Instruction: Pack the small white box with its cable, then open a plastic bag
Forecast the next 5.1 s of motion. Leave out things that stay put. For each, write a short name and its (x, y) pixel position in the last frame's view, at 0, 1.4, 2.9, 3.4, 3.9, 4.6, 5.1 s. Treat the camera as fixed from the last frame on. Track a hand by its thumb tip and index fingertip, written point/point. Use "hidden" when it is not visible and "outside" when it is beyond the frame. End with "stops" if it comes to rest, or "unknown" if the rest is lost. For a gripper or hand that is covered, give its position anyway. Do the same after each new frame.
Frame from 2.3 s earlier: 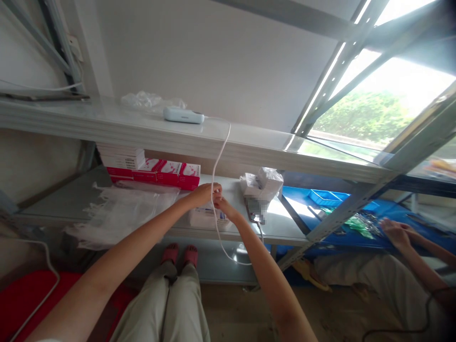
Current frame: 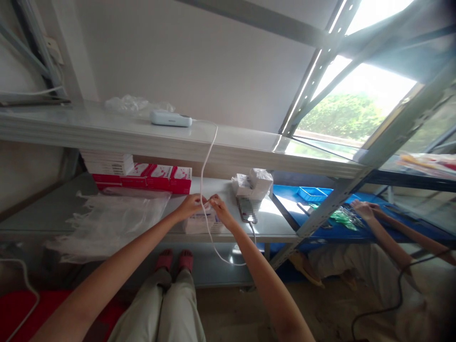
small white and blue box in a translucent bag: (202, 219) (204, 221) (248, 188) (248, 186) (248, 181) stops
left hand: (208, 205)/(205, 207) (193, 205)/(195, 209) (185, 202)/(185, 203) (165, 213)/(169, 213) (49, 252)/(32, 257) (87, 240)/(84, 236) (96, 220)/(95, 221)
right hand: (210, 201)/(208, 208) (215, 229)/(215, 227) (241, 175)/(249, 172) (238, 169)/(245, 170) (146, 293)/(139, 278) (131, 234)/(126, 235) (145, 221)/(139, 217)

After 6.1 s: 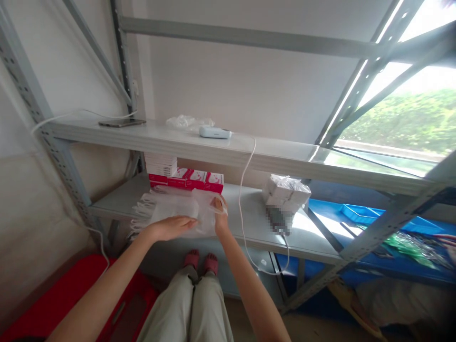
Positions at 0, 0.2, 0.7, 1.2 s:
left hand: (195, 221)/(199, 222) (199, 212)/(199, 217) (195, 205)/(194, 207) (187, 197)/(182, 197)
right hand: (215, 197)/(213, 202) (211, 199)/(209, 204) (223, 203)/(218, 208) (220, 217)/(222, 200)

